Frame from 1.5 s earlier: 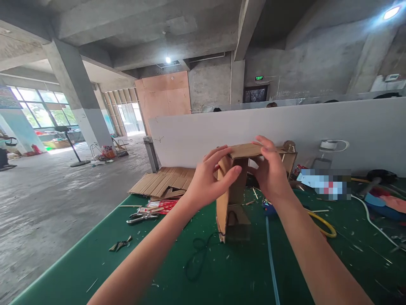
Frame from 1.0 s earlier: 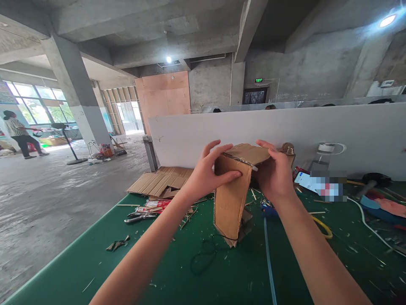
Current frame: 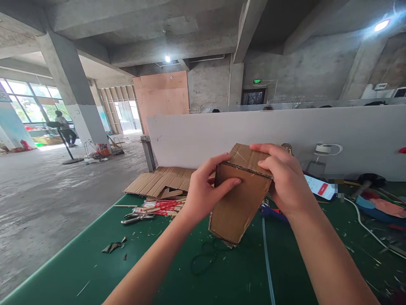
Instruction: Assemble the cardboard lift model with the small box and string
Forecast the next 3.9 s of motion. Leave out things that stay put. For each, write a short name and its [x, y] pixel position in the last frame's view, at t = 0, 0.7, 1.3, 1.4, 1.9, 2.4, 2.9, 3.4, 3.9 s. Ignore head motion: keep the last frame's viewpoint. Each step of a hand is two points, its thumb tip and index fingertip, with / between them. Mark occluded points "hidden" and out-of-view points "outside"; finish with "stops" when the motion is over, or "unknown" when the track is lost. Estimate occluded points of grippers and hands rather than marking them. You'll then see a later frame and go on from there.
cardboard lift model: [238, 195] [234, 196] [238, 199] [240, 205] [240, 214] [243, 217] [243, 216] [242, 215] [239, 214]
left hand: [239, 179]/[232, 157] [228, 161]/[227, 150] [242, 146]/[244, 151] [241, 143]/[242, 154] [230, 144]/[233, 152] [231, 143]/[250, 151] [224, 140]/[245, 150] [219, 139]/[241, 148] [211, 138]/[235, 146]
right hand: [260, 158]/[249, 149] [264, 154]/[251, 143] [262, 153]/[258, 144] [263, 151]/[259, 148] [245, 159]/[246, 161] [251, 160]/[252, 169] [249, 162]/[249, 169] [248, 163]/[248, 170] [243, 162]/[243, 168]

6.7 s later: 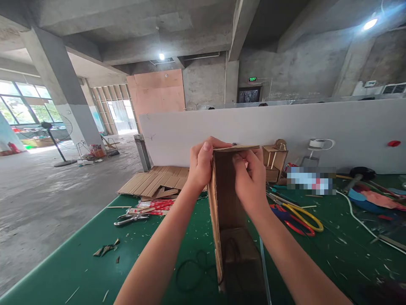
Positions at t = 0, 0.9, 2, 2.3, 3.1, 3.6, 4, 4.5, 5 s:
cardboard lift model: [232, 215] [221, 196] [219, 196] [217, 197] [216, 199] [214, 199] stops
left hand: [209, 140]/[232, 151] [220, 152]/[234, 152] [207, 150]/[223, 147] [196, 152]/[222, 145] [196, 152]/[219, 151] [191, 153]/[215, 151] [192, 155]/[217, 151] [186, 163]/[200, 152] [187, 162]/[202, 153]
right hand: [237, 155]/[232, 160] [234, 156]/[229, 155] [232, 163]/[231, 161] [212, 168]/[207, 171] [210, 161]/[205, 166] [207, 164]/[201, 169] [209, 164]/[201, 168] [203, 164]/[200, 166] [207, 164]/[202, 169]

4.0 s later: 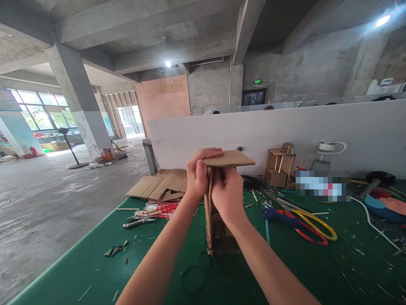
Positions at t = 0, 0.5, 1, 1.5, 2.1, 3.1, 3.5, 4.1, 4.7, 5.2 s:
cardboard lift model: [221, 203] [219, 202] [219, 203] [218, 203] [225, 214] [219, 228] stops
left hand: [199, 160]/[223, 156] [193, 167]/[206, 157] [195, 167]/[209, 158] [194, 167]/[208, 159] [209, 155]/[211, 153] [215, 151]/[214, 162] [215, 154]/[215, 164] [214, 154]/[217, 164] [212, 154]/[214, 165] [211, 155]/[211, 166]
right hand: [215, 168]/[207, 172] [209, 169]/[206, 170] [213, 169]/[208, 173] [213, 169]/[207, 173] [214, 164]/[208, 166] [217, 166]/[212, 173] [220, 166]/[216, 171] stops

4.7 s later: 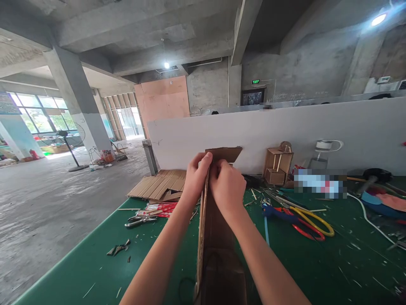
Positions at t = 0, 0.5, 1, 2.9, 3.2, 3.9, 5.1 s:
cardboard lift model: [218, 224] [217, 225] [217, 226] [213, 227] [213, 223] [215, 198] [211, 200]
left hand: [210, 154]/[212, 164] [209, 154]/[209, 166] [209, 155]/[207, 168] [195, 151]/[202, 158] unknown

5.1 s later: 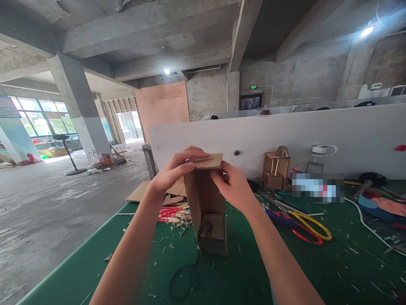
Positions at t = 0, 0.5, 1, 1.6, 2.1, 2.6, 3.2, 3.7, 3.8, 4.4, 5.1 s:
cardboard lift model: [209, 203] [209, 202] [209, 200] [212, 198] [216, 199] [217, 202] stops
left hand: [197, 163]/[211, 158] [204, 166]/[214, 154] [204, 150]/[218, 151] [214, 143]/[221, 150] [223, 147]/[223, 153] [228, 153]/[228, 155] [229, 152]/[229, 154] [226, 151]/[226, 155] [226, 153]/[225, 155] [223, 156]/[223, 157] [224, 161]/[222, 161]
right hand: [212, 172]/[210, 173] [215, 169]/[210, 162] [214, 166]/[211, 162] [219, 162]/[216, 161] [226, 158]/[224, 159] [227, 159]/[223, 159] [227, 159]/[223, 159] [226, 159]/[223, 162] [225, 159]/[223, 163] [221, 161]/[218, 162] [224, 161]/[222, 164]

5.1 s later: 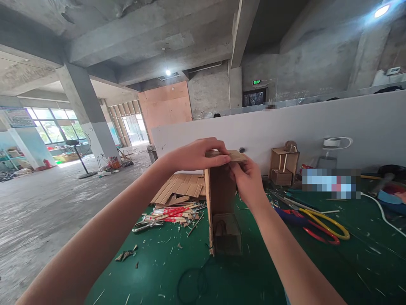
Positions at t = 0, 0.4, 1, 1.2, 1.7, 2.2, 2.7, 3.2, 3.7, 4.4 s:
left hand: [231, 159]/[228, 159] [227, 160]/[231, 157] [215, 158]/[230, 154] [208, 152]/[227, 151] [200, 153]/[217, 153] [202, 153]/[217, 156] [203, 158]/[214, 158] [198, 160]/[211, 160] [197, 162]/[207, 164] [213, 174]/[209, 161]
right hand: [230, 159]/[228, 162] [229, 163]/[227, 168] [217, 168]/[212, 168] [216, 167]/[209, 169] [215, 167]/[207, 165] [212, 168]/[206, 170] [214, 169]/[205, 170] [214, 169]/[207, 175] [215, 173]/[209, 177] [213, 177]/[205, 176]

